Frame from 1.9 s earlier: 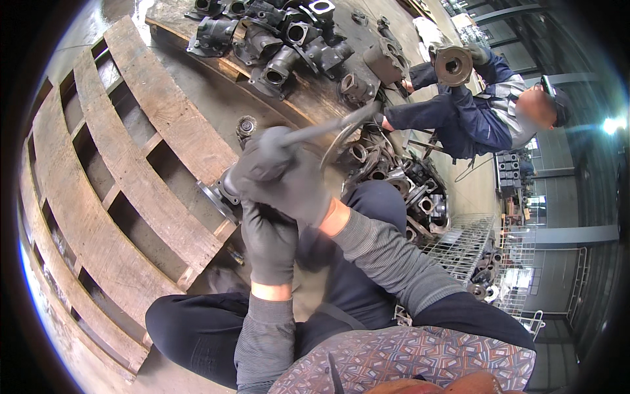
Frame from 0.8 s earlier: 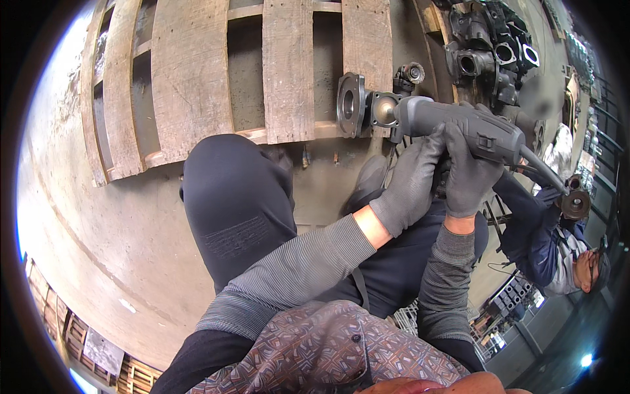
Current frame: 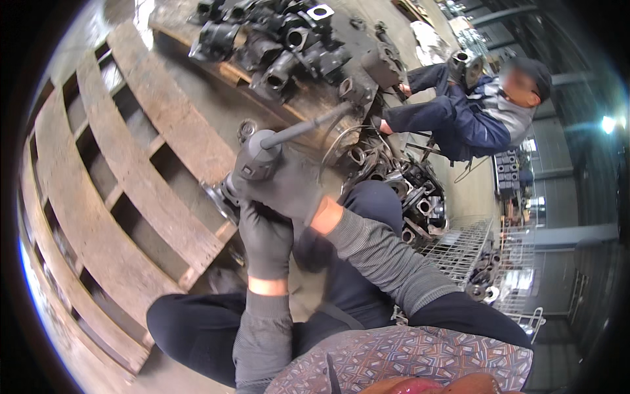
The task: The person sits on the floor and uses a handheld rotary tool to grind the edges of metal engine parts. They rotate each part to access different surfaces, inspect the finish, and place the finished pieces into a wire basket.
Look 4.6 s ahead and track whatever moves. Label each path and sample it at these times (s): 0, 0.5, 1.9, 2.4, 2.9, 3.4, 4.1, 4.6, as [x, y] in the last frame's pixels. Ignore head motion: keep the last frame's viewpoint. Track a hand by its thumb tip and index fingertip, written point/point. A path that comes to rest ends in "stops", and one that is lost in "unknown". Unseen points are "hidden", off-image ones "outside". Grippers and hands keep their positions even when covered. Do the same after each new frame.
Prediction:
gray handheld rotary grinder: [256, 161] [262, 159] [264, 160] [278, 156] [326, 157] [418, 157] [434, 207] [373, 237]
left hand: [241, 186]/[259, 162] [249, 187]/[265, 164] [254, 180]/[278, 160] [266, 175]/[299, 154] [276, 162]/[313, 135] [434, 170]/[410, 141] [440, 230]/[424, 207] [357, 236]/[352, 214]
right hand: [241, 188]/[252, 150] [247, 184]/[260, 141] [257, 175]/[263, 139] [282, 157]/[295, 118] [323, 180]/[339, 129] [441, 210]/[450, 177] [417, 235]/[416, 216] [362, 252]/[369, 240]

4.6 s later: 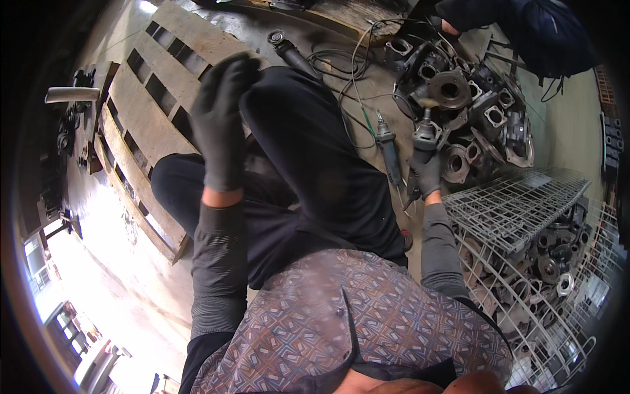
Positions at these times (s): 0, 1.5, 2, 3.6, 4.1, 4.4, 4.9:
gray handheld rotary grinder: [425, 142] [400, 149] [387, 151] hidden hidden hidden hidden
dark metal housing with round and square flanges: [246, 82] [246, 82] [246, 82] [248, 83] [254, 80] [239, 83] [230, 88]
left hand: [240, 72]/[247, 56] [191, 128]/[197, 117] [185, 143]/[189, 132] [241, 91]/[239, 96] [248, 79]/[257, 91] [225, 87]/[246, 89] [214, 98]/[236, 83]
right hand: [409, 158]/[421, 146] [390, 155]/[402, 144] [379, 153]/[380, 150] [261, 3]/outside [208, 42]/[215, 34] [229, 40]/[238, 34] [233, 45]/[241, 44]

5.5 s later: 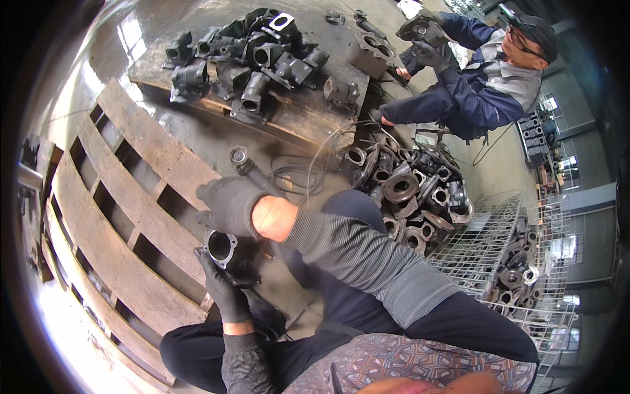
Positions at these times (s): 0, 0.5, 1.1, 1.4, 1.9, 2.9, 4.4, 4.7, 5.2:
dark metal housing with round and square flanges: [232, 256] [237, 249] [248, 249] [248, 251] [250, 243] [254, 231] stops
left hand: [204, 258]/[208, 244] [211, 247]/[226, 232] [223, 240]/[237, 230] [225, 241]/[234, 231] [233, 250]/[235, 242] [238, 254]/[239, 251] [240, 266]/[242, 264] stops
right hand: [201, 218]/[210, 200] [208, 214]/[215, 194] [208, 217]/[213, 196] [207, 217]/[211, 198] [200, 233]/[202, 218] [213, 234]/[214, 229] [217, 235]/[219, 231] [212, 235]/[214, 233] [202, 243]/[206, 242]

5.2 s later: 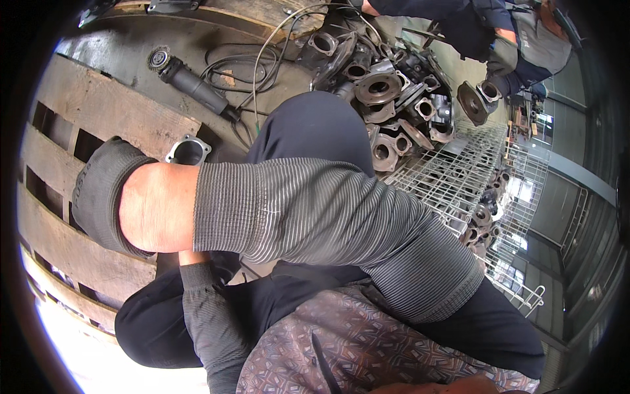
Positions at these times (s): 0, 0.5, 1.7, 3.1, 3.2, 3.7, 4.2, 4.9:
dark metal housing with round and square flanges: [188, 154] [190, 152] [187, 169] [193, 160] [183, 163] [107, 197] [98, 205] [103, 191]
left hand: [176, 198]/[180, 194] [181, 187]/[186, 183] [184, 160]/[182, 157] [176, 157]/[185, 151] [163, 164]/[177, 153] [76, 252]/[67, 209] [81, 248]/[91, 221] [87, 238]/[91, 219]
right hand: [109, 221]/[114, 214] [113, 227]/[119, 220] [101, 152]/[119, 115] [105, 154]/[114, 111] [104, 139]/[110, 89] [69, 113]/[95, 108] [52, 122]/[78, 157] [76, 118]/[83, 162]

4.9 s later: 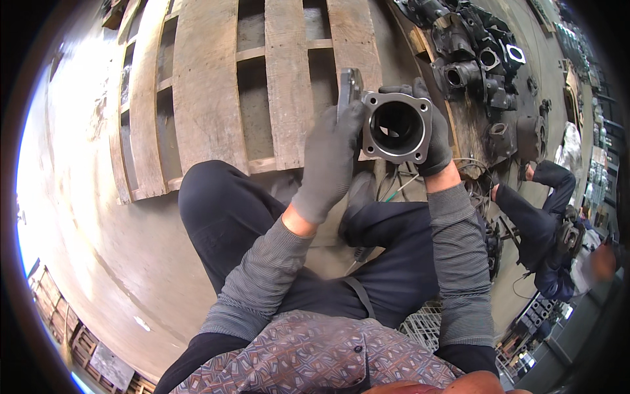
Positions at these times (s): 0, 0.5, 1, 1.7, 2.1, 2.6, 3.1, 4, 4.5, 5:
dark metal housing with round and square flanges: [390, 124] [378, 120] [350, 124] [373, 141] [361, 138] [369, 135] [364, 160] [357, 157] [357, 156] [356, 147]
left hand: [363, 117]/[360, 114] [342, 103]/[353, 118] [369, 121]/[348, 139] [322, 113]/[333, 121] [318, 121]/[329, 130] [338, 131]/[353, 142] [355, 156]/[363, 134] [325, 133]/[353, 126] [323, 132]/[345, 121] [342, 147]/[351, 134]
right hand: [421, 83]/[384, 91] [415, 83]/[377, 89] [382, 131]/[375, 109] [406, 140]/[398, 119] [404, 147]/[393, 137] [396, 119]/[387, 103] [398, 135]/[384, 107] [387, 127]/[373, 107] [383, 123]/[368, 104] [389, 115]/[372, 99]

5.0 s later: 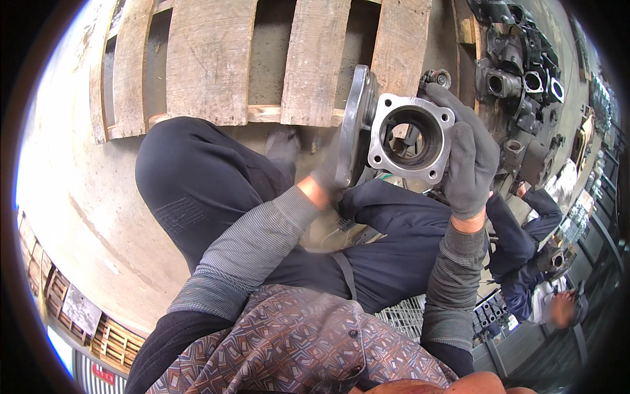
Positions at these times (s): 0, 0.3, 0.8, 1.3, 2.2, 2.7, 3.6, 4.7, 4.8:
dark metal housing with round and square flanges: [399, 135] [402, 132] [403, 120] [394, 143] [407, 149] [406, 142] [408, 136] [415, 113] [415, 113]
left hand: [378, 127]/[389, 113] [370, 112]/[383, 109] [382, 123]/[382, 101] [364, 104]/[397, 104] [394, 136]/[401, 101] [401, 152]/[414, 116] [392, 149]/[398, 123] [378, 108]/[390, 93] [378, 107]/[390, 90]
right hand: [457, 122]/[441, 92] [461, 119]/[442, 90] [440, 135]/[440, 97] [433, 160]/[443, 112] [447, 158]/[455, 115] [447, 150]/[454, 113] [450, 138]/[452, 106] [451, 122]/[450, 98] [452, 122]/[451, 98]

